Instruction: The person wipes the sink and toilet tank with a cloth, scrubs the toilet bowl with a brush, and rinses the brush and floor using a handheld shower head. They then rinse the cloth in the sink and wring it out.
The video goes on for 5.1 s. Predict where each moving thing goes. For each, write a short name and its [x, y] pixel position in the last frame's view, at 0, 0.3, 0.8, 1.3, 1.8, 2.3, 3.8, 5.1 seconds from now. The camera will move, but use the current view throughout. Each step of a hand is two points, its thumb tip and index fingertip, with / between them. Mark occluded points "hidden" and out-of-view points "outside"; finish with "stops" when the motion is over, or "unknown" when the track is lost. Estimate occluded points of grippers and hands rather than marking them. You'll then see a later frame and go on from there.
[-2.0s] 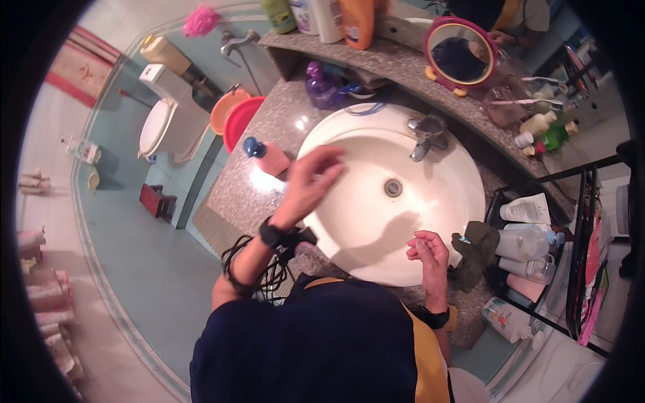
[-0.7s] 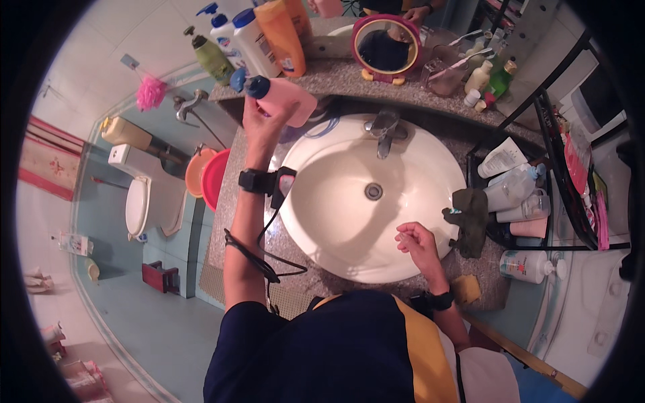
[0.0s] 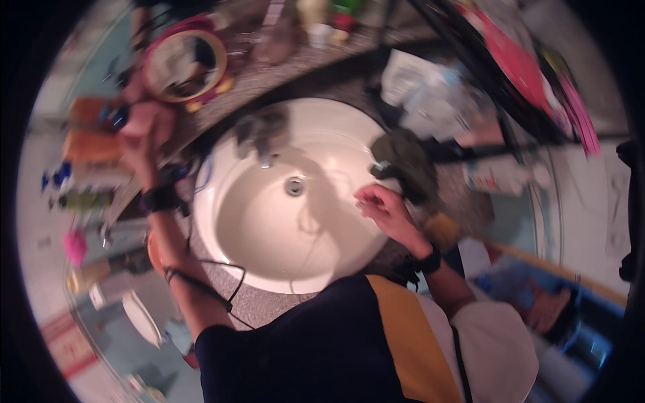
olive green cloth: [405, 163] [397, 159] [352, 210] [311, 265] [400, 218] [392, 191] [216, 257] [180, 218]
yellow sponge: [441, 230] [441, 230] [441, 230] [439, 220] [475, 209] [475, 217] stops
left hand: [152, 121]/[130, 124] [153, 162]/[122, 156] [304, 253]/[319, 220] [304, 280]/[318, 252] [418, 237]/[415, 219] [325, 261]/[323, 243] [240, 302]/[220, 291] [227, 364]/[219, 358]
right hand: [361, 204]/[359, 198] [412, 182]/[422, 163] [360, 248]/[368, 232] [436, 235]/[451, 216] [471, 219]/[493, 204] [398, 204]/[398, 181] [204, 272]/[200, 254] [185, 237]/[175, 224]

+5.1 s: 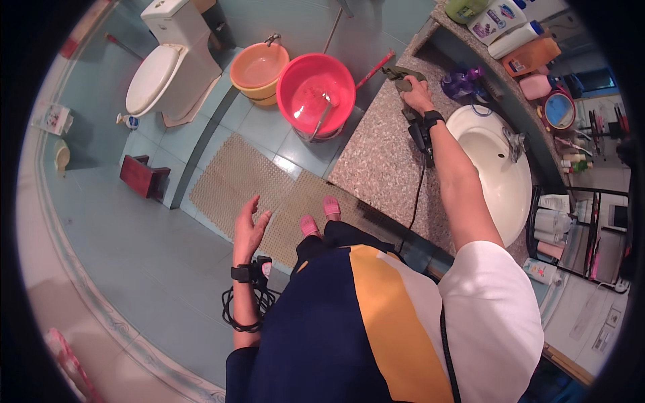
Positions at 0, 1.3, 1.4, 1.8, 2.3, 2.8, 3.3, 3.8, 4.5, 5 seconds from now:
olive green cloth: [404, 81] [280, 122] [281, 123] [283, 108] [358, 99] [250, 74] [173, 56] [203, 1] outside hidden
left hand: [269, 215]/[257, 197] [250, 147]/[261, 125] [250, 149]/[263, 128] [263, 117]/[268, 121] [332, 91]/[338, 92] [242, 69]/[265, 71] [173, 57]/[186, 52] outside unknown
right hand: [402, 94]/[405, 79] [305, 108]/[291, 103] [305, 107]/[288, 102] [294, 105]/[295, 91] [379, 105]/[386, 82] [240, 98]/[240, 75] [169, 68]/[171, 57] outside outside outside

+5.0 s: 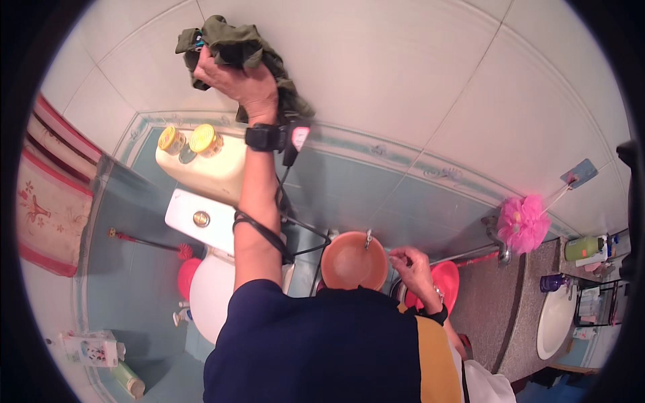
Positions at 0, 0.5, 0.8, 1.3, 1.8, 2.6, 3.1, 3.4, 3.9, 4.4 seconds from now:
olive green cloth: [240, 58] [472, 155] [548, 132] [309, 154] [325, 178] [246, 148] [233, 213] [190, 174] [214, 181] [235, 218]
left hand: [259, 51]/[215, 44] [466, 164]/[486, 145] [542, 119]/[561, 91] [308, 143]/[280, 140] [306, 165]/[306, 170] [250, 166]/[239, 146] [218, 214]/[207, 202] [179, 177]/[166, 171] [219, 198]/[206, 182] [236, 235]/[233, 216]
right hand: [393, 259]/[393, 254] [440, 255]/[438, 250] [458, 257]/[457, 252] [426, 251]/[423, 248] [397, 258]/[394, 254] [376, 257]/[373, 253] [368, 255]/[365, 252] [340, 245]/[337, 242] [277, 221]/[273, 217] [315, 250]/[311, 248]

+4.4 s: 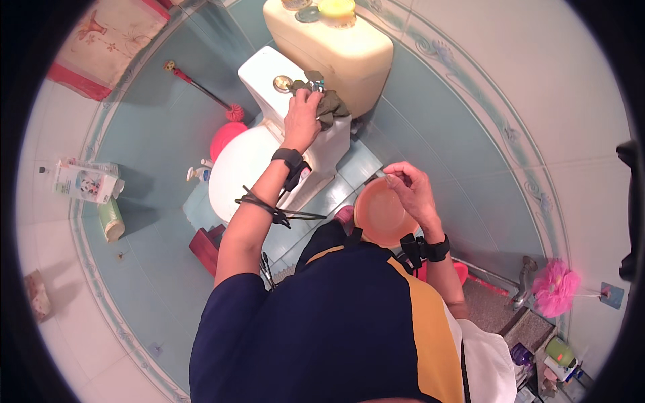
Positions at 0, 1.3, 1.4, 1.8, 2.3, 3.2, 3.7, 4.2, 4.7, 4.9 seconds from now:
olive green cloth: [322, 101] [293, 105] [285, 109] [253, 78] outside [239, 27] [255, 2] [285, 48] [294, 68] [319, 101]
round yellow-lidded air freshener jar: [337, 10] [337, 10] [337, 10] [340, 14] [381, 29] [347, 15] stops
left hand: [313, 117]/[322, 97] [301, 137]/[305, 118] [295, 128]/[295, 109] [257, 86]/[253, 74] [344, 38]/[349, 14] [239, 33]/[235, 23] [275, 22]/[259, 21] [322, 73]/[315, 70] [309, 97]/[316, 91] [324, 130]/[335, 124]
right hand: [389, 178]/[387, 173] [341, 59]/[365, 31] [340, 41]/[371, 10] [327, 28]/outside [372, 44]/[397, 16] [350, 38]/[372, 13] [386, 66]/[388, 55] [376, 67]/[375, 57] [376, 150]/[380, 143] [387, 176]/[390, 169]

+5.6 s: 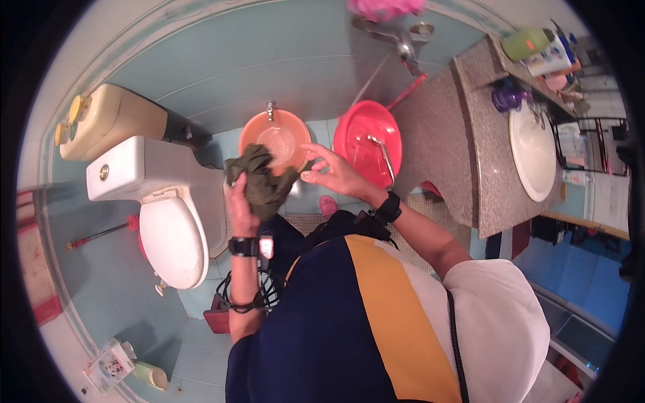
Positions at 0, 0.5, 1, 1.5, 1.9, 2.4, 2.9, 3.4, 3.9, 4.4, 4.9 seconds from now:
olive green cloth: [261, 181] [383, 192] [521, 194] [529, 160] [523, 156] stops
left hand: [240, 175]/[246, 162] [362, 165]/[371, 158] [350, 185]/[349, 180] [314, 198]/[312, 196] [280, 217]/[280, 215] [208, 282]/[206, 277] [213, 309]/[214, 304] [185, 305]/[188, 302] [103, 287]/[105, 283] [92, 257]/[93, 256] [95, 232]/[95, 235]
right hand: [308, 172]/[305, 148] [385, 188]/[380, 163] [538, 191]/[535, 182] [551, 156]/[547, 157] [518, 144]/[516, 148] [270, 146]/[262, 134] [128, 168]/[125, 157] [130, 152]/[120, 146] [129, 159]/[121, 152] [128, 167]/[120, 157] [131, 170]/[121, 158]

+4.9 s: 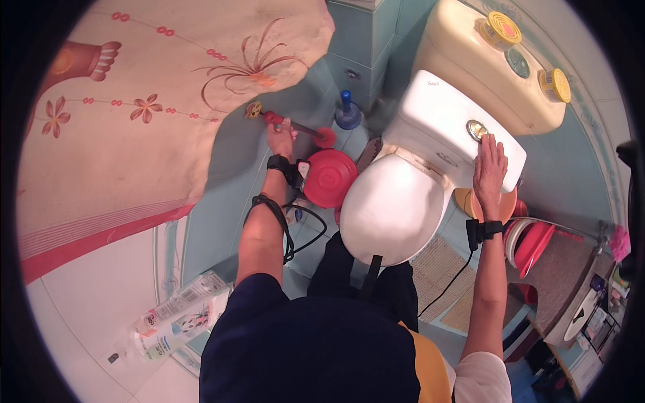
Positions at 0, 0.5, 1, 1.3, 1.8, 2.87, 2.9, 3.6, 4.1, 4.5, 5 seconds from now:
red toilet brush with metal shaft: [298, 128] [312, 137] [314, 280] [309, 301] [319, 314] [490, 237] [484, 238] [507, 230] [514, 241] [467, 241] [432, 210]
white toilet lid: [392, 209] [392, 209] [392, 209] [392, 209] [392, 209] [386, 195] [385, 196] [385, 211] [429, 165] [434, 152] [441, 148]
left hand: [290, 119]/[281, 121] [290, 138]/[286, 133] [269, 303]/[263, 289] [270, 322]/[265, 311] [298, 338]/[292, 333] [353, 237]/[347, 240] [350, 235]/[344, 239] [338, 254]/[332, 246] [463, 204]/[427, 168] [497, 172]/[468, 134] [366, 256]/[362, 243]
right hand: [481, 157]/[485, 136] [475, 151]/[484, 133] [480, 145]/[477, 127] [482, 140]/[476, 123] [420, 244]/[414, 238] [492, 285]/[493, 271] [488, 288]/[488, 276] [505, 280]/[507, 270] [518, 293]/[522, 283] [499, 278]/[498, 266] [459, 219]/[454, 212]

